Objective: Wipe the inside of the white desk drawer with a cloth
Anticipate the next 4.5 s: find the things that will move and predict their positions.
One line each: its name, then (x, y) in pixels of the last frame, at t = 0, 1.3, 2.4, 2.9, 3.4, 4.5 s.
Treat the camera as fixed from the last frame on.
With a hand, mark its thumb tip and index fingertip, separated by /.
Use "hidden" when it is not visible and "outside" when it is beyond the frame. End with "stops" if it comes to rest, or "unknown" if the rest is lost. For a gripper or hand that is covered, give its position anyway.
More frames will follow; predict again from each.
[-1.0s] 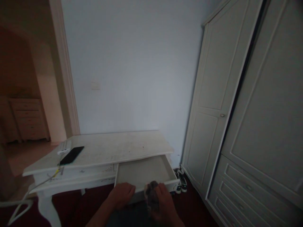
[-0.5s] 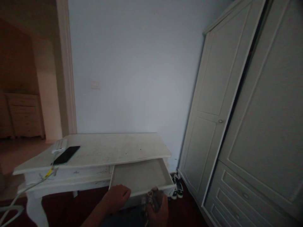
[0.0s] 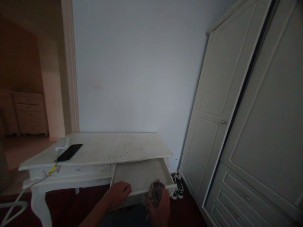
grey-brown patterned cloth: (155, 192) (121, 200) (179, 188) (176, 190) (172, 192) (158, 202)
right hand: (152, 194)/(160, 188) (115, 212)/(119, 194) (178, 186)/(183, 186) unknown

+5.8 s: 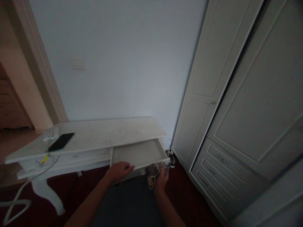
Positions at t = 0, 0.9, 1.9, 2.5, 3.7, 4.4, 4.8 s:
grey-brown patterned cloth: (155, 173) (121, 185) (170, 161) (167, 163) hidden (138, 167) (146, 166)
left hand: (134, 165)/(129, 172) (132, 161)/(131, 170) (133, 161)/(130, 170) (133, 162)/(130, 169) (133, 165)/(128, 171) (130, 160)/(131, 165) (133, 163)/(129, 171)
right hand: (162, 167)/(163, 164) (120, 193)/(122, 186) (167, 161)/(172, 160) (166, 161)/(171, 160) unknown

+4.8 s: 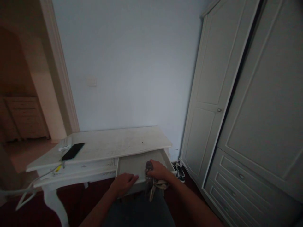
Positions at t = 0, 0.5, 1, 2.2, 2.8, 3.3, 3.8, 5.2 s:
grey-brown patterned cloth: (151, 180) (155, 182) (155, 179) hidden (160, 175) (135, 184) (164, 177) (149, 181)
left hand: (138, 175)/(134, 184) (135, 172)/(136, 171) (136, 173)/(135, 168) (135, 176)/(136, 172) (134, 178)/(134, 182) stops

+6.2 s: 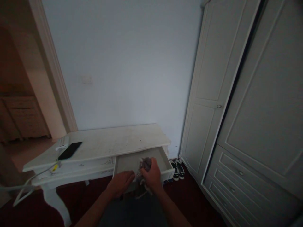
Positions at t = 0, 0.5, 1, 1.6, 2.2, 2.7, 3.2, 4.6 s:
grey-brown patterned cloth: (127, 172) (115, 164) (123, 159) (137, 180) (132, 180) (140, 180) (133, 180) (140, 180)
left hand: (134, 174)/(134, 177) (115, 173)/(116, 159) (120, 163)/(120, 154) (131, 194)/(140, 176) (124, 187)/(131, 174) (142, 185)/(139, 174) (125, 188)/(133, 174) (138, 186)/(138, 177)

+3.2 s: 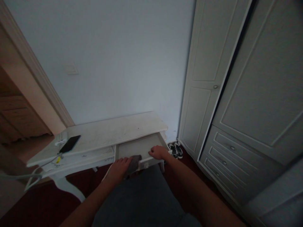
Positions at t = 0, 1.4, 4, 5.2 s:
grey-brown patterned cloth: (134, 164) (140, 164) (111, 167) (129, 166)
left hand: (127, 171)/(133, 159) (138, 168)/(138, 161) (117, 150)/(116, 150) (128, 172)/(127, 161)

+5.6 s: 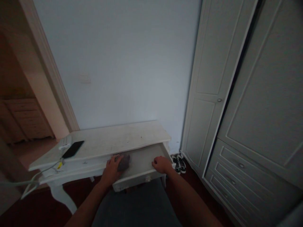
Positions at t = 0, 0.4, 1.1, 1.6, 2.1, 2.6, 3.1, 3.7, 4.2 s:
grey-brown patterned cloth: (123, 163) (122, 163) (122, 160) (115, 180) (133, 176) (130, 177) (119, 180) (111, 187) (127, 182)
left hand: (119, 168)/(122, 155) (120, 168)/(120, 157) (124, 165)/(122, 156) (116, 186)/(119, 175) (139, 185)/(146, 180) (139, 184)/(143, 182) (117, 191)/(128, 182) (122, 194)/(127, 193) (141, 185)/(144, 181)

